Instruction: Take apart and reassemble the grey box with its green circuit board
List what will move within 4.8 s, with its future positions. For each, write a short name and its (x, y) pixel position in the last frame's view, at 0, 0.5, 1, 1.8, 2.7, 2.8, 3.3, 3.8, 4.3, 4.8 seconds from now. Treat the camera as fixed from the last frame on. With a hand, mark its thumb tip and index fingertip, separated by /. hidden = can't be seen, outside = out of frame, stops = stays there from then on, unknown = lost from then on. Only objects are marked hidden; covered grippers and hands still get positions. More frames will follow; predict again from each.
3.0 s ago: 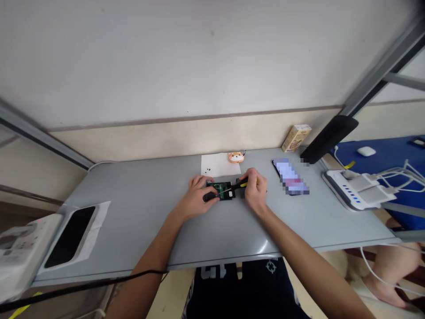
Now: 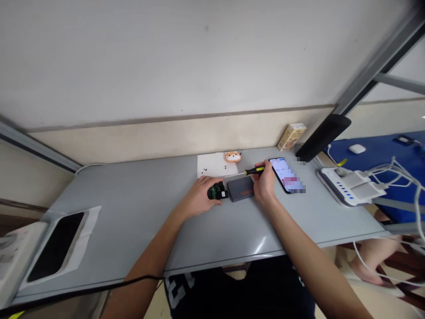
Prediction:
black and yellow screwdriver: (251, 171) (254, 173) (248, 175) (241, 174) (237, 179) (237, 179) (246, 173) (247, 164) (237, 171) (234, 170)
green circuit board: (218, 191) (217, 185) (227, 209) stops
left hand: (222, 202)/(225, 182) (222, 192)/(222, 176) (225, 212)/(229, 201) (201, 183)/(205, 184) (208, 192)/(209, 192) (208, 192)/(208, 192) (212, 195)/(212, 188) (223, 210)/(222, 203) (212, 196)/(212, 196) (223, 211)/(219, 204)
right hand: (266, 160)/(258, 166) (271, 166)/(262, 168) (267, 168)/(256, 172) (260, 164)/(249, 170) (255, 170)/(245, 177) (255, 168)/(245, 175) (267, 164)/(254, 170) (254, 159)/(252, 162) (230, 178)/(230, 173) (228, 180)/(228, 170)

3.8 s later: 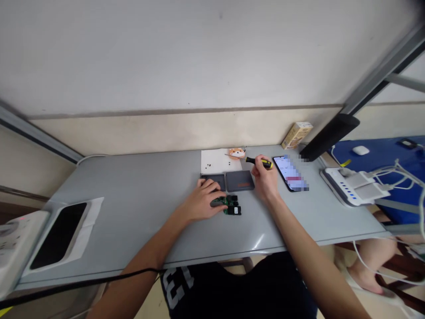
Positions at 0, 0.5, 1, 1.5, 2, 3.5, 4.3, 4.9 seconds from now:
black and yellow screwdriver: (253, 160) (243, 167) (240, 166) (240, 169) (240, 169) (234, 194) (222, 163) (222, 167)
green circuit board: (230, 205) (230, 205) (230, 205) (230, 205) (230, 205) (229, 210) (218, 182) (220, 184)
left hand: (227, 206)/(226, 198) (217, 191)/(216, 191) (228, 207)/(223, 200) (203, 177)/(203, 169) (203, 178)/(204, 175) (197, 182)/(201, 179) (201, 184)/(205, 181) (201, 183)/(204, 181)
right hand: (261, 156)/(258, 159) (236, 173)/(236, 169) (233, 176)/(234, 166) (238, 176)/(232, 169) (238, 176)/(233, 168) (231, 221)/(236, 214) (223, 190)/(225, 181) (224, 196)/(223, 184)

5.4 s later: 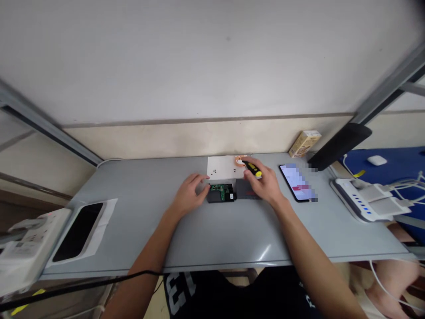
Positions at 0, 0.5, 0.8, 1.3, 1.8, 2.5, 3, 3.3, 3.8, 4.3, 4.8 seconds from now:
black and yellow screwdriver: (251, 167) (250, 169) (248, 169) (251, 166) (251, 170) (244, 174) (245, 176) stops
left hand: (208, 187)/(210, 180) (228, 202)/(233, 184) (227, 200)/(232, 185) (229, 201)/(232, 191) (224, 187)/(223, 182) (221, 184)/(221, 188) (232, 201)/(233, 181) (231, 201)/(232, 182) stops
right hand: (244, 172)/(242, 161) (248, 165)/(247, 169) (247, 165)/(246, 168) (259, 158)/(251, 166) (259, 158)/(251, 168) (247, 163)/(245, 170) (244, 169)/(246, 173) (244, 168)/(247, 173) (246, 167)/(247, 172) (244, 170)/(246, 174) (236, 173)/(241, 175)

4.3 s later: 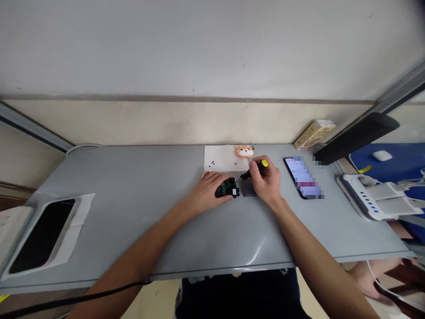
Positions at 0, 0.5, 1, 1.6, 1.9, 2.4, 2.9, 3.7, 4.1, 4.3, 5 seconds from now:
black and yellow screwdriver: (249, 173) (248, 172) (243, 166) (250, 165) (246, 167) (246, 167) (245, 166) (254, 162) (256, 165) (248, 167) (249, 168)
left hand: (231, 197)/(233, 180) (231, 197)/(233, 179) (232, 198)/(234, 181) (232, 197)/(233, 183) (231, 197)/(230, 188) (231, 195)/(230, 189) (228, 195)/(228, 189) (229, 195)/(228, 187) (227, 195)/(229, 188) stops
right hand: (250, 164)/(251, 168) (241, 167)/(246, 170) (235, 160)/(234, 161) (246, 154)/(250, 158) (252, 153)/(249, 161) (255, 151)/(249, 158) (251, 154)/(246, 159) (266, 144)/(249, 152) (258, 153)/(251, 162) (260, 150)/(241, 160) (256, 152)/(253, 159)

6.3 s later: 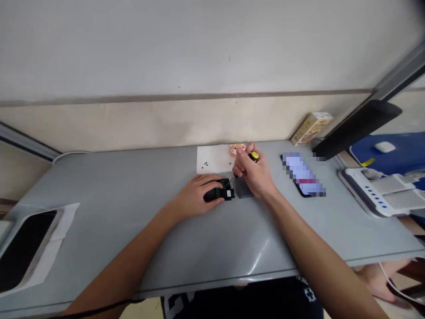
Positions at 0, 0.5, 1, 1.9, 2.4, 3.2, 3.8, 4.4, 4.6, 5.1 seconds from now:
black and yellow screwdriver: (245, 165) (238, 167) (236, 168) (235, 164) (234, 163) (241, 161) (249, 151) (245, 153) (242, 156) (241, 159)
left hand: (222, 198)/(225, 190) (221, 198)/(225, 191) (221, 198)/(224, 190) (221, 197)/(224, 190) (221, 197)/(224, 189) (221, 197)/(225, 190) (222, 198)/(225, 188) (206, 176)/(209, 167) (213, 180)/(213, 173) (212, 179)/(212, 180)
right hand: (241, 147)/(248, 157) (240, 152)/(243, 160) (238, 153)/(241, 160) (244, 149)/(241, 156) (242, 149)/(240, 155) (253, 144)/(237, 151) (255, 141)/(252, 145) (256, 140)/(250, 146) (256, 141)/(246, 149) (255, 141)/(245, 151)

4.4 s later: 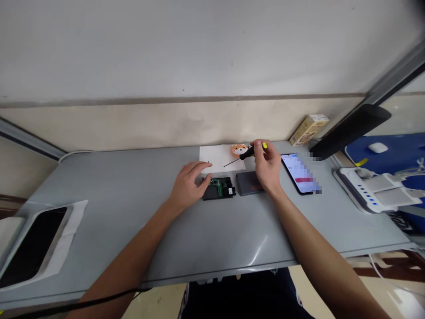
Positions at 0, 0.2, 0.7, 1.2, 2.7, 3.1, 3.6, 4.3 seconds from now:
black and yellow screwdriver: (247, 153) (244, 156) (243, 158) (241, 159) (238, 161) (233, 163) (231, 166) (217, 166)
left hand: (210, 174)/(212, 167) (216, 179)/(216, 172) (215, 178)/(215, 178) (213, 177)/(215, 177) (212, 176)/(214, 177) (194, 175)/(205, 177) (199, 177)/(209, 181) (202, 179)/(210, 182)
right hand: (257, 142)/(251, 146) (257, 142)/(247, 149) (256, 142)/(247, 151) (254, 144)/(245, 153) (247, 148)/(241, 154) (239, 153)/(235, 158) (236, 155)/(233, 160) (212, 158)/(216, 163)

